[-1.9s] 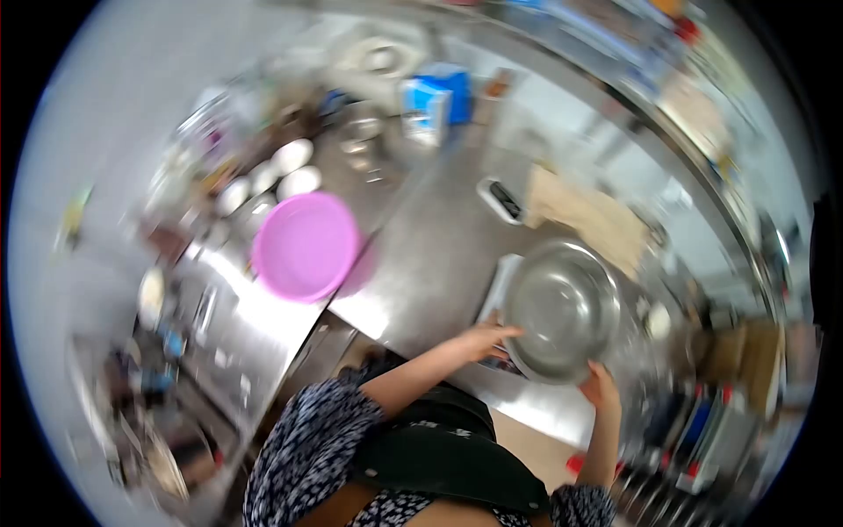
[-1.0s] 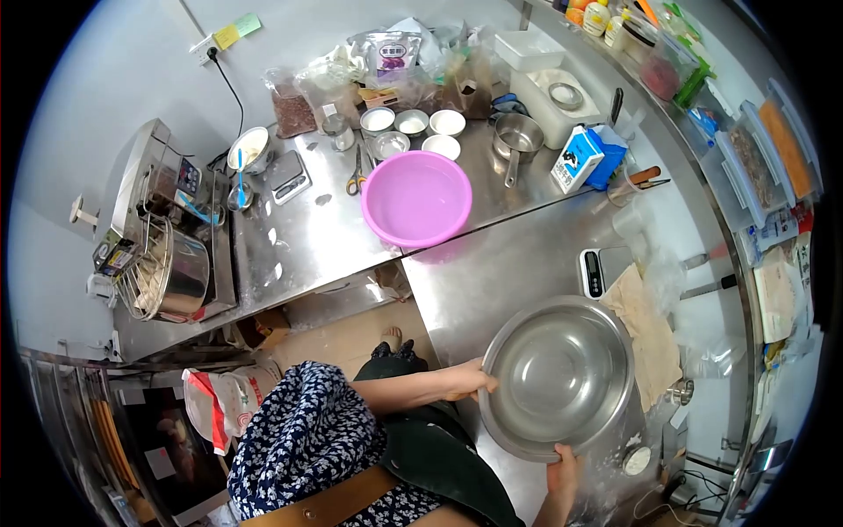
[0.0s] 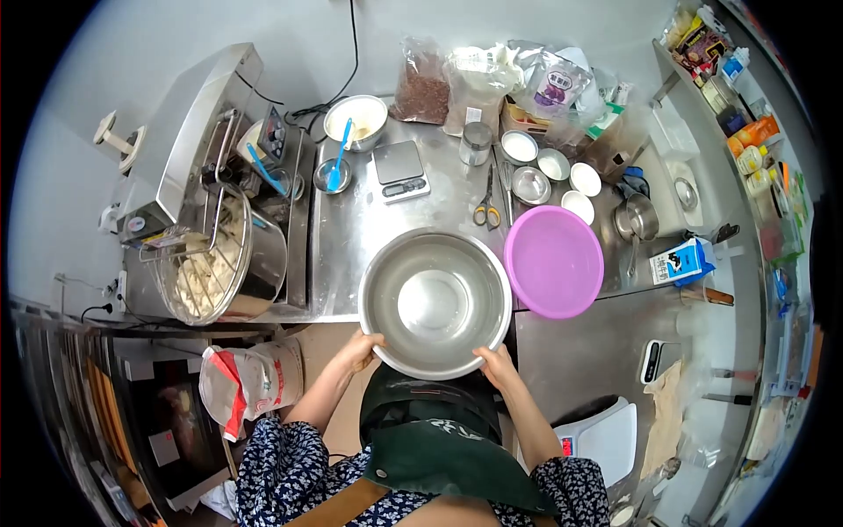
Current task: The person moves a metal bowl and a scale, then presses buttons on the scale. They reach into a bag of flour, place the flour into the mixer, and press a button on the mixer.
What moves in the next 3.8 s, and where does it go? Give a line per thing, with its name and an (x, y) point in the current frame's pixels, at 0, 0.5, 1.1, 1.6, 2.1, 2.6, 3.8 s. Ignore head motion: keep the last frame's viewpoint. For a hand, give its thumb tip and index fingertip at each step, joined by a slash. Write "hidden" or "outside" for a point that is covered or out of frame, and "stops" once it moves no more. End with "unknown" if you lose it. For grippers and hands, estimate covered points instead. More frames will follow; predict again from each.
large stainless steel bowl: (435, 303) (435, 262) (437, 242) stops
left hand: (385, 342)/(386, 323) (382, 291)/(389, 280) (386, 246)/(387, 250) (380, 375)/(379, 375) (373, 463)/(375, 462) (363, 485)/(364, 485) (345, 512)/(347, 510)
right hand: (478, 349)/(475, 336) (468, 307)/(465, 296) (470, 292)/(463, 289) (500, 396)/(496, 396) (483, 395)/(481, 389) (483, 429)/(483, 428) (420, 462)/(424, 460)

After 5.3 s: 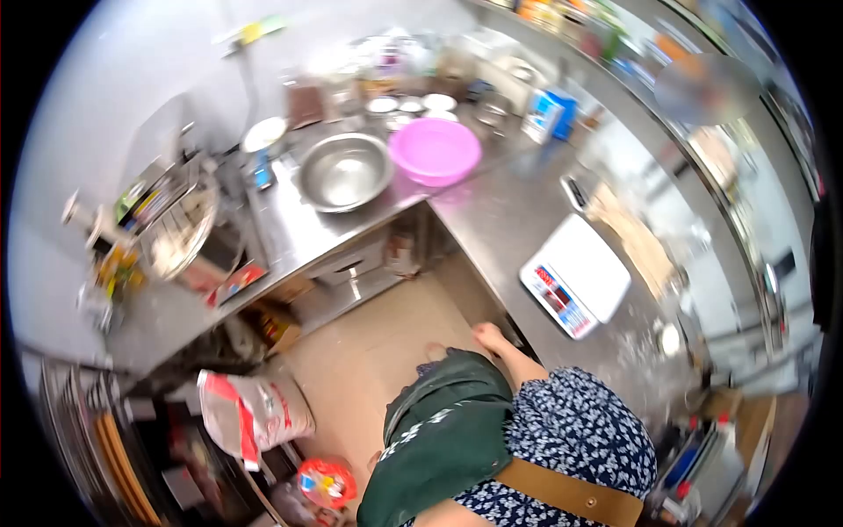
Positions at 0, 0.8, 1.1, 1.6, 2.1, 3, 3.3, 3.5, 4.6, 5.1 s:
white digital scale with red display: (576, 275) (575, 280) (576, 273) (572, 267) (385, 279) (160, 322) (154, 302) stops
left hand: (378, 449)/(380, 448) (443, 278)/(440, 278) (535, 234)/(529, 241) (541, 234)/(542, 240) (337, 310)/(343, 303) (154, 348)/(161, 346) (150, 325)/(156, 323) (144, 323)/(148, 320) (299, 402)/(302, 404) (288, 380)/(291, 381)
right hand: (475, 332)/(475, 334) (615, 310)/(606, 305) (603, 305)/(596, 301) (587, 283)/(581, 282) (442, 259)/(432, 261) (185, 299)/(187, 303) (176, 282)/(179, 287) (178, 280)/(182, 287) (402, 295)/(405, 302) (406, 285)/(407, 292)

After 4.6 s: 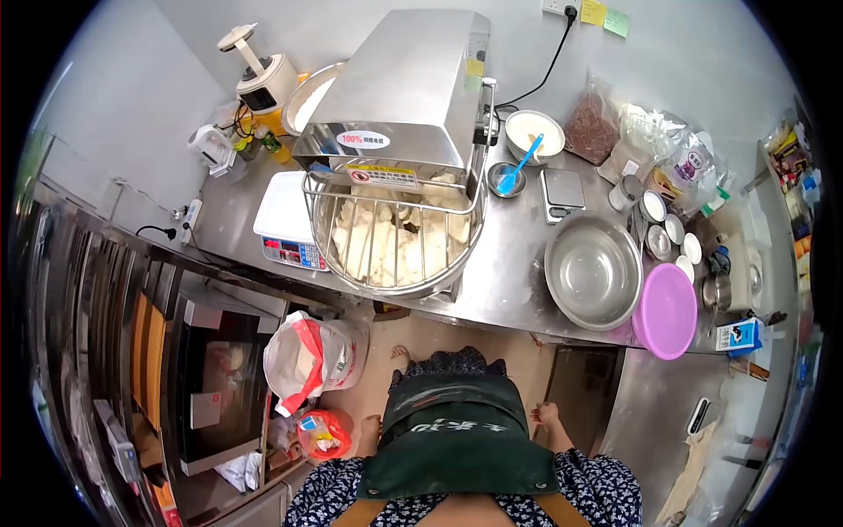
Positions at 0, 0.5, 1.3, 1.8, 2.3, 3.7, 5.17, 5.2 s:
left hand: (379, 414)/(380, 415) (385, 393)/(387, 392) (373, 433)/(375, 433) (395, 418)/(398, 416) (400, 432)/(403, 430) (403, 419)/(404, 418) stops
right hand: (539, 402)/(535, 407) (547, 395)/(543, 398) (528, 421)/(525, 425) (556, 380)/(552, 381) (546, 387)/(544, 390) (543, 385)/(539, 389) (539, 391)/(535, 395) (539, 391)/(535, 395)

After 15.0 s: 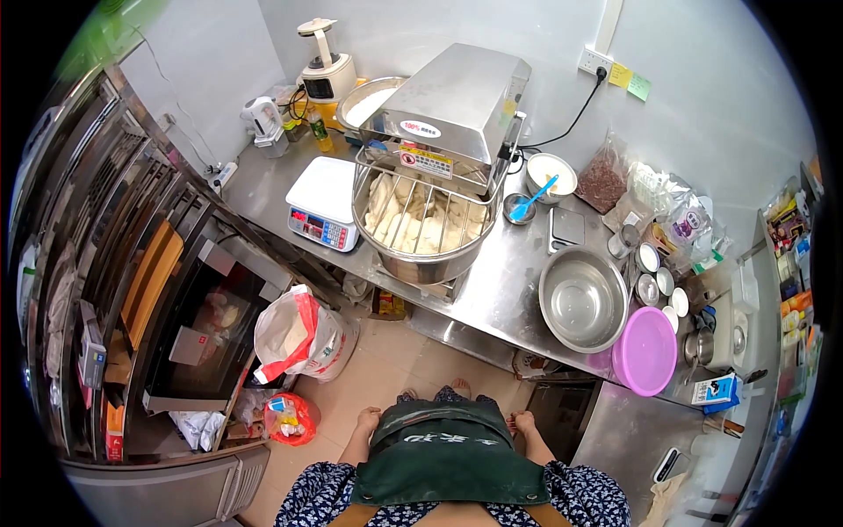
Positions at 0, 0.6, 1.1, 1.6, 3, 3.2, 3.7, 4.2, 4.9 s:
left hand: (381, 414)/(381, 411) (381, 415)/(381, 411) (382, 414)/(381, 409) (382, 414)/(381, 410) (374, 418)/(376, 414) (368, 410)/(370, 407) (385, 409)/(386, 409) (469, 403)/(468, 399) (478, 432)/(473, 430)
right hand: (513, 413)/(509, 416) (512, 414)/(507, 417) (513, 414)/(508, 417) (513, 413)/(508, 416) (509, 430)/(503, 433) (509, 444)/(503, 446) (587, 376)/(600, 361) (596, 370)/(603, 348) (594, 370)/(597, 351)

